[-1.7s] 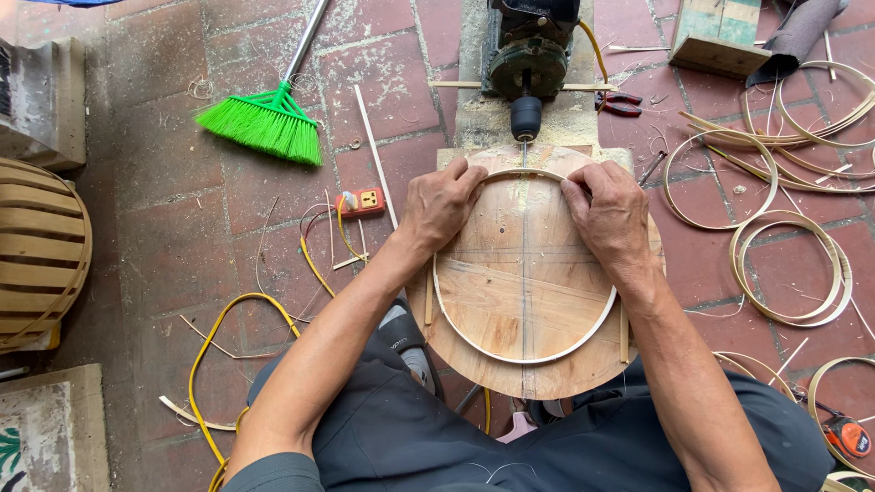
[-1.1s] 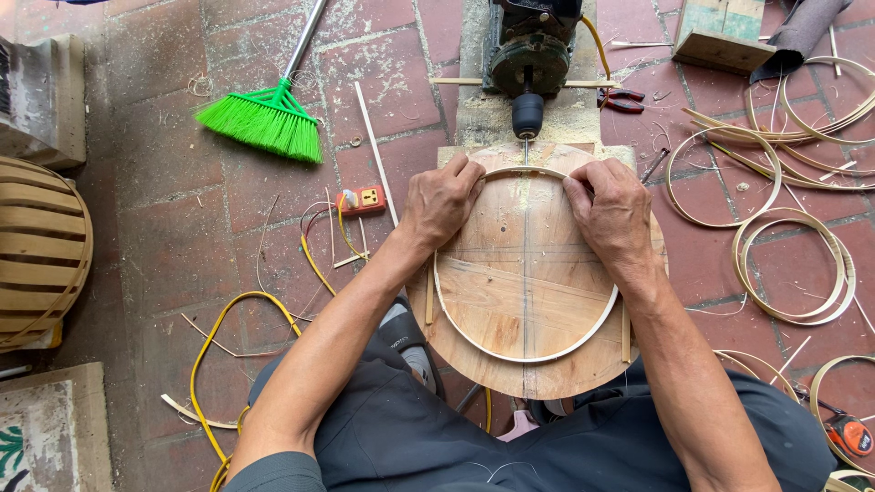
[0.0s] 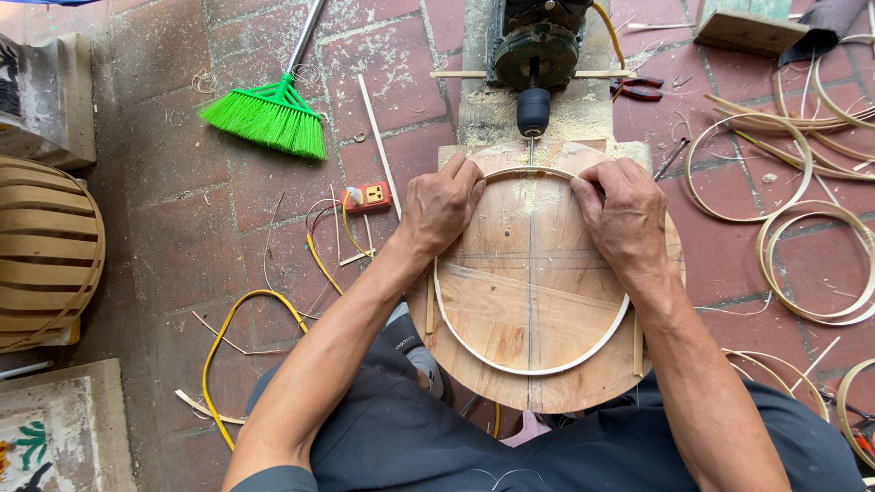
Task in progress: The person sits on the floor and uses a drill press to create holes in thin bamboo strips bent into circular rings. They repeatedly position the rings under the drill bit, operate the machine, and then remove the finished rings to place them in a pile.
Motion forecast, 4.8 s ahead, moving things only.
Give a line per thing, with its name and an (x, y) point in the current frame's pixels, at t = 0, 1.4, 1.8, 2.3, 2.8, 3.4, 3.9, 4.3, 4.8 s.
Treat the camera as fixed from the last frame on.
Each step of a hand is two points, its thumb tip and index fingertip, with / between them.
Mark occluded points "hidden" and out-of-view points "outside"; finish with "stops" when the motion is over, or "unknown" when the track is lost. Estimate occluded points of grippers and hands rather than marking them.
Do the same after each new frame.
thin bamboo ring: (533, 271) (542, 283) (535, 302) (537, 277) (540, 272) (539, 282) (535, 276) stops
left hand: (483, 182)/(472, 179) (471, 207)/(486, 175) (511, 202)/(501, 188) (495, 189)/(479, 187) (498, 181)/(487, 184) (503, 195)/(486, 191) (489, 192)/(474, 191) stops
right hand: (575, 182)/(587, 182) (589, 214)/(609, 187) (573, 215)/(580, 195) (578, 198)/(587, 184) (593, 197)/(604, 199) (578, 202)/(586, 197) (578, 195)/(582, 186) (578, 191)/(589, 186) (579, 182)/(592, 183)

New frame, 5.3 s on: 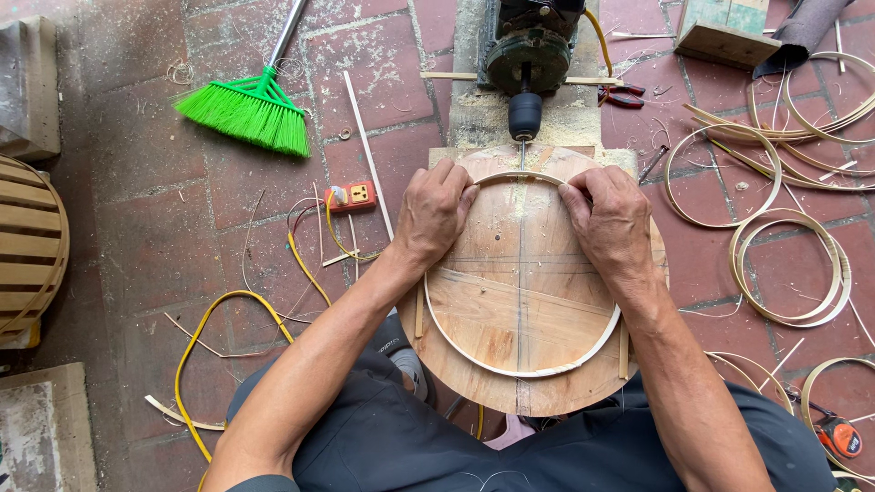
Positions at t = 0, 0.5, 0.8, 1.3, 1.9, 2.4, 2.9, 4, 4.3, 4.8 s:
thin bamboo ring: (522, 273) (526, 272) (526, 273) (525, 270) (525, 272) (526, 271) (525, 270) (541, 306) (527, 283) (525, 275)
left hand: (478, 190)/(465, 189) (475, 189)/(466, 186) (475, 192)/(466, 187) (474, 188)/(465, 186) (474, 189)/(464, 188) (476, 186)/(466, 187) (474, 184)/(465, 184) (491, 216)/(479, 208) (470, 224)/(455, 201) (477, 188)/(467, 185)
right hand: (563, 188)/(576, 188) (569, 191)/(575, 185) (570, 195)/(578, 189) (566, 191)/(577, 186) (568, 189)/(579, 188) (568, 187)/(579, 188) (568, 183)/(579, 185) (574, 212)/(582, 201) (591, 215)/(599, 204) (578, 195)/(584, 189)

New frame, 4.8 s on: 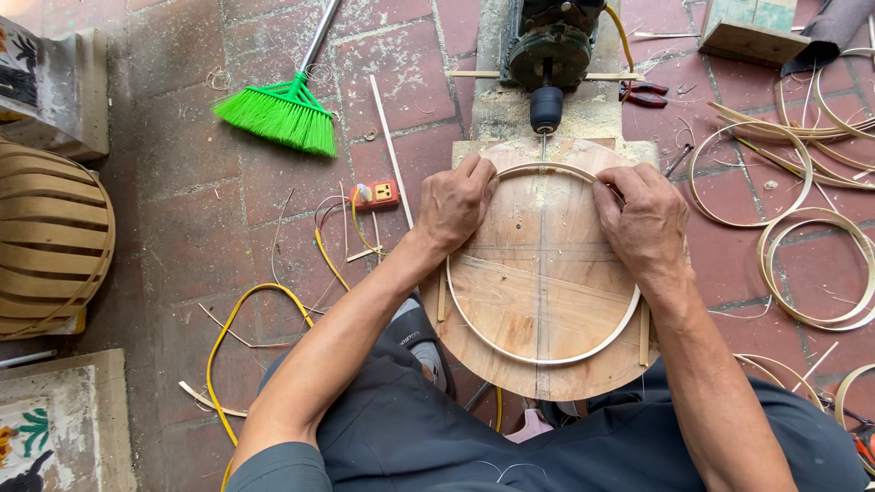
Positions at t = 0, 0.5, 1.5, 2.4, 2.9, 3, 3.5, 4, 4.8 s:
thin bamboo ring: (543, 264) (543, 262) (544, 264) (544, 258) (545, 292) (548, 288) (550, 275) (549, 264) (549, 262)
left hand: (497, 178)/(486, 176) (492, 180)/(481, 179) (492, 177)/(481, 178) (494, 176)/(482, 180) (491, 204)/(474, 201) (515, 200)/(503, 188) (506, 195)/(495, 183) (502, 182)/(490, 175) (500, 180)/(489, 175)
right hand: (596, 185)/(603, 178) (600, 186)/(611, 184) (603, 184)/(613, 187) (603, 183)/(610, 183) (631, 262)/(644, 254) (621, 235)/(627, 227) (605, 201)/(614, 197) (607, 191)/(614, 188) (605, 188)/(613, 185)

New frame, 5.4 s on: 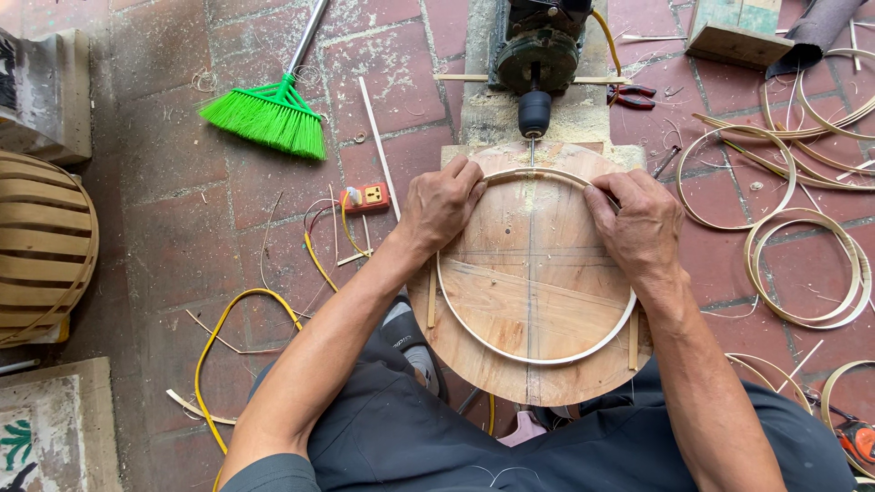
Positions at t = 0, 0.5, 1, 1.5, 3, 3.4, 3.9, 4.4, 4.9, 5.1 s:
thin bamboo ring: (536, 265) (533, 266) (570, 251) (731, 255) (845, 283) stops
thin bamboo ring: hidden hidden hidden hidden outside (583, 246) (536, 266) (522, 269) stops
left hand: (485, 182)/(473, 180) (485, 184)/(472, 180) (476, 202)/(472, 179) (455, 246)/(454, 228) (514, 275)/(527, 241) (436, 246)/(442, 186) (445, 227)/(443, 211) (478, 197)/(469, 176) (480, 186)/(473, 178) (480, 183)/(472, 176)
right hand: (587, 189)/(596, 187) (586, 189)/(593, 186) (735, 212)/(743, 209) outside outside (758, 323)/(747, 253) (628, 206)/(632, 180) (607, 214)/(611, 194) (596, 213)/(604, 205) (575, 188)/(581, 176)

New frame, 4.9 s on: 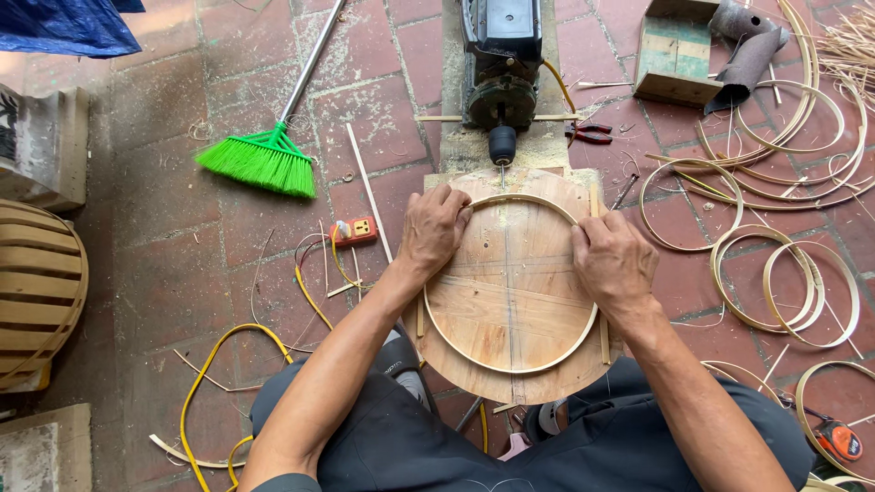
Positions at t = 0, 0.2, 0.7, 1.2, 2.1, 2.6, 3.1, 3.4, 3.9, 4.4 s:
left hand: (471, 211)/(464, 204) (471, 208)/(463, 202) (450, 170)/(451, 187) (480, 197)/(469, 192) (482, 194)/(469, 192) (482, 190)/(469, 188) (457, 219)/(446, 219) (474, 215)/(464, 206) (473, 210)/(460, 207) (469, 210)/(454, 207)
right hand: (574, 230)/(581, 223) (554, 209)/(559, 198) (547, 197)/(557, 200) (542, 198)/(555, 198) (539, 195)/(554, 197) (539, 194)/(553, 197) (570, 231)/(583, 213) (545, 220)/(551, 201) (547, 213)/(554, 208) (546, 212)/(557, 213)

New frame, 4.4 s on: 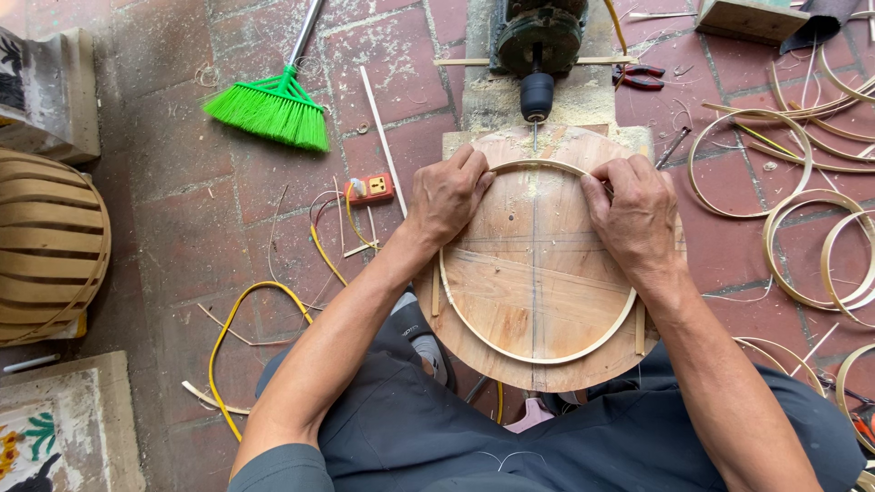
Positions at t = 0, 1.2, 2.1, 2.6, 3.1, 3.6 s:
thin bamboo ring: (537, 261) (536, 253) (536, 253) (555, 247) (553, 249) (545, 256)
right hand: (584, 180)/(597, 182) (579, 169)/(594, 167) (583, 165)/(597, 169) (604, 193)/(634, 166) (600, 192)/(617, 164) (610, 182)/(621, 184)

